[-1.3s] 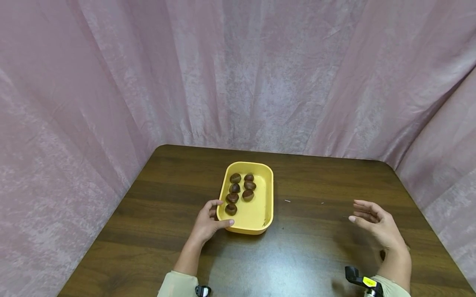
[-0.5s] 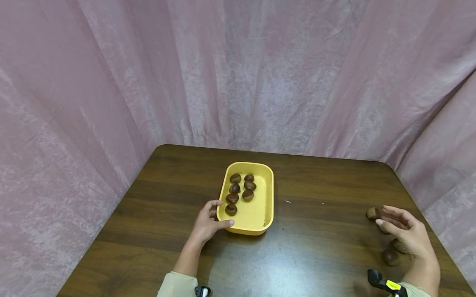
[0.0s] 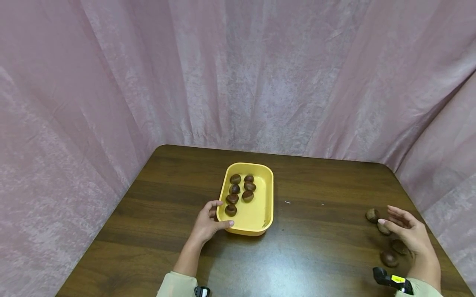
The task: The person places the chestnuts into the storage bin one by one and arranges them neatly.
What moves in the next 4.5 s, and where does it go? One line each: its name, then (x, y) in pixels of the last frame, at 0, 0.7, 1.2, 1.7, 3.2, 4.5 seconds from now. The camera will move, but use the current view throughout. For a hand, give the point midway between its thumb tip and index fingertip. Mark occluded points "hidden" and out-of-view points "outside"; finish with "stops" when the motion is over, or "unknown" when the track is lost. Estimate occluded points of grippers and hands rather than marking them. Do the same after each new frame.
brown chestnut: (373, 215) (373, 215) (373, 215) (374, 214) (337, 206) (301, 195)
right hand: (380, 210) (373, 212) (370, 213) (371, 213) (333, 205) (297, 196)

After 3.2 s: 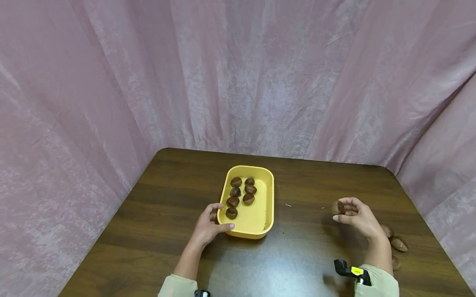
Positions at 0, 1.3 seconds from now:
brown chestnut: (338, 208) (301, 197)
right hand: (333, 207) (297, 198)

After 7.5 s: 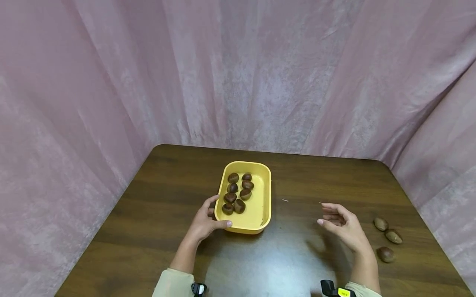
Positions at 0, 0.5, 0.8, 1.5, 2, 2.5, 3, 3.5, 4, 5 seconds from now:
reddish-brown chestnut: (385, 254) (385, 254) (385, 254) (385, 254) (385, 254) (388, 254) (387, 254) (379, 242) (361, 223) (323, 199)
right hand: (318, 212) (348, 220) (360, 224) (385, 232) (388, 239) (382, 246) (382, 250) (374, 240) (355, 221) (317, 198)

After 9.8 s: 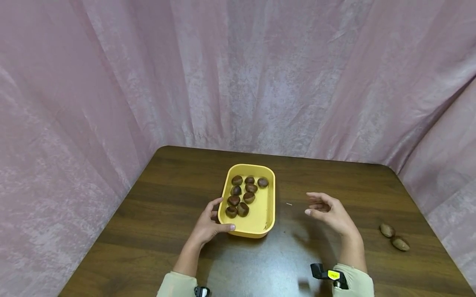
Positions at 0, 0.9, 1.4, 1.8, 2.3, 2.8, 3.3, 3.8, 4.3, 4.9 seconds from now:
brown chestnut: (400, 243) (400, 243) (400, 243) (400, 243) (400, 243) (400, 243) (400, 244) (380, 239) (350, 223) (324, 209)
right hand: (304, 202) (343, 213) (365, 217) (380, 219) (395, 225) (401, 232) (394, 236) (374, 234) (342, 219) (318, 206)

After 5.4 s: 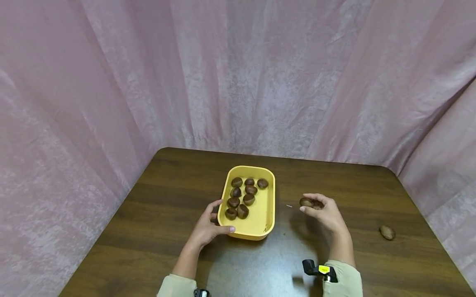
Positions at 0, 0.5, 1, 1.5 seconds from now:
brown chestnut: (306, 202) (292, 195) (282, 188) (272, 184)
right hand: (300, 201) (285, 195) (277, 189) (267, 184)

